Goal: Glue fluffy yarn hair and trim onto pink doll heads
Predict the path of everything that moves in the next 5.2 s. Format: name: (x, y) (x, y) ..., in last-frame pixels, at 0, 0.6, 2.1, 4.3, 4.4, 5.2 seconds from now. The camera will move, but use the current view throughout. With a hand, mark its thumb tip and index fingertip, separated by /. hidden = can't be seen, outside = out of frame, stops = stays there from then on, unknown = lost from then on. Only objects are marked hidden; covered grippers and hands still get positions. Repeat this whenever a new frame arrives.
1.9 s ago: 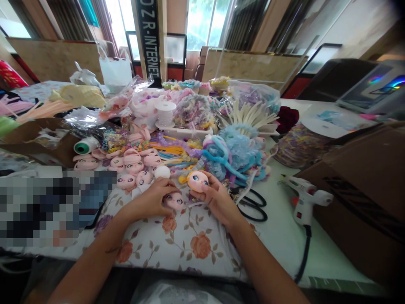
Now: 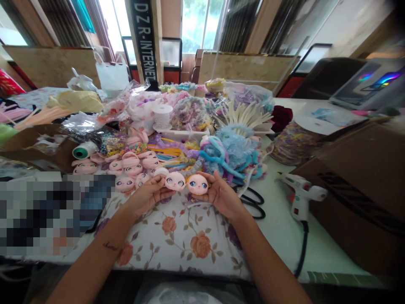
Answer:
pink doll face with blue eyes and orange trim: (197, 184) (197, 182) (189, 183) (169, 171) stops
white hot glue gun: (302, 191) (302, 191) (302, 191) (288, 206) (234, 209) (208, 211)
left hand: (166, 180)/(169, 178) (166, 180)/(167, 180) (193, 194)/(185, 171) (170, 178)/(161, 167) (172, 179)/(162, 166) (176, 183)/(163, 167)
right hand: (212, 171)/(197, 173) (212, 171)/(198, 170) (201, 181)/(192, 178) (257, 211)/(253, 212) (212, 220)/(213, 228) (192, 218)/(191, 227)

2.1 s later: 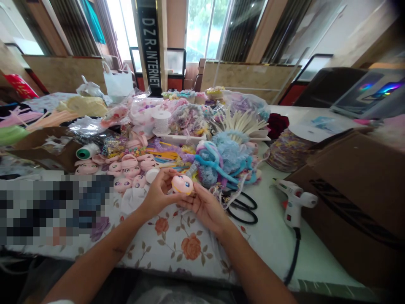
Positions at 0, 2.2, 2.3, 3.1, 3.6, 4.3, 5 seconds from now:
pink doll face with blue eyes and orange trim: (182, 185) (164, 173) (164, 174) stops
white hot glue gun: (294, 198) (277, 211) (224, 211) (199, 213) stops
left hand: (185, 196)/(179, 174) (164, 179)/(157, 168) (166, 180)/(157, 168) stops
right hand: (194, 183)/(186, 180) (246, 215)/(244, 216) (202, 221)/(203, 230) (183, 218)/(182, 228) (183, 218)/(184, 235) stops

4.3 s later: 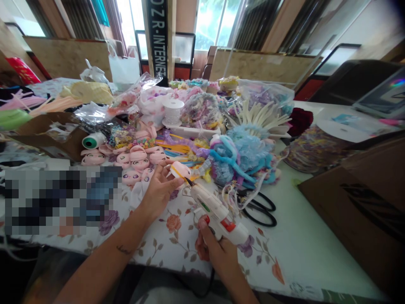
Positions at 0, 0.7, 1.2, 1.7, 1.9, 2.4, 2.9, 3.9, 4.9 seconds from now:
right hand: (201, 218)/(200, 236) (200, 218)/(199, 237) (202, 217)/(200, 235) (202, 218)/(200, 239) (201, 219)/(201, 241) (202, 218)/(201, 239) (202, 218)/(200, 239) (203, 216)/(202, 240) (202, 216)/(203, 243)

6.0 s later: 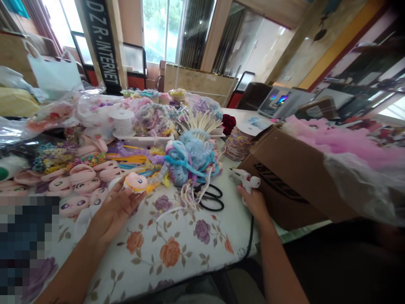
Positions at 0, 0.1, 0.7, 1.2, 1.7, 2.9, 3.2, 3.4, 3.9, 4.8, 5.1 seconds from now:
pastel fluffy yarn strand: (170, 211) (170, 211) (158, 210) (155, 198) (153, 197) (150, 191) (150, 191) (150, 193) (146, 194) stops
left hand: (132, 187)/(129, 173) (131, 186)/(128, 173) (137, 189)/(128, 172) (138, 189)/(127, 173) (142, 191)/(131, 177) (147, 194)/(135, 183) (146, 194)/(135, 182) (145, 193)/(134, 180) (135, 187)/(131, 177) (138, 189)/(135, 178) (139, 190)/(135, 179)
right hand: (239, 187)/(239, 189) (239, 189)/(241, 189) (160, 212)/(156, 216) (153, 187)/(158, 193) (152, 186)/(158, 192) (150, 190)/(152, 196) (150, 190)/(153, 193) (151, 193)/(155, 187) (147, 197)/(152, 189) (149, 196)/(151, 198) (149, 196)/(151, 198)

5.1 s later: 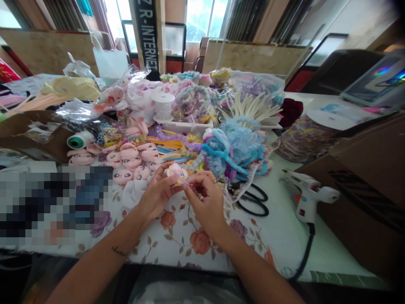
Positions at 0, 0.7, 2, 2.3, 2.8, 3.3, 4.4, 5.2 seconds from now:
left hand: (177, 176)/(174, 164) (182, 178)/(179, 166) (175, 171)/(176, 165) (175, 172)/(176, 165) (173, 170)/(176, 164) (179, 175)/(178, 164) (174, 169)/(178, 166) (180, 176)/(180, 171)

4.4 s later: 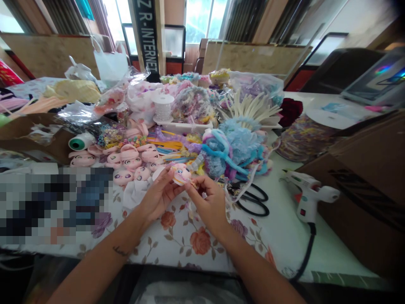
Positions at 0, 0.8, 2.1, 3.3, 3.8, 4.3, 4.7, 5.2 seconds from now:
white hot glue gun: (309, 192) (309, 192) (309, 192) (309, 192) (311, 191) (265, 197) (208, 204) (204, 203)
pastel fluffy yarn strand: (188, 187) (187, 189) (190, 194) (166, 191) (166, 190) stops
left hand: (174, 169)/(178, 167) (179, 177)/(179, 171) (179, 176)/(176, 169) (169, 168)/(178, 169) (172, 169)/(168, 183) (169, 170)/(166, 173) (167, 171)/(162, 169) (171, 175)/(163, 168)
right hand: (188, 183)/(191, 189) (186, 184)/(188, 189) (187, 181)/(192, 189) (192, 222)/(189, 211) (292, 199)/(312, 210) unknown

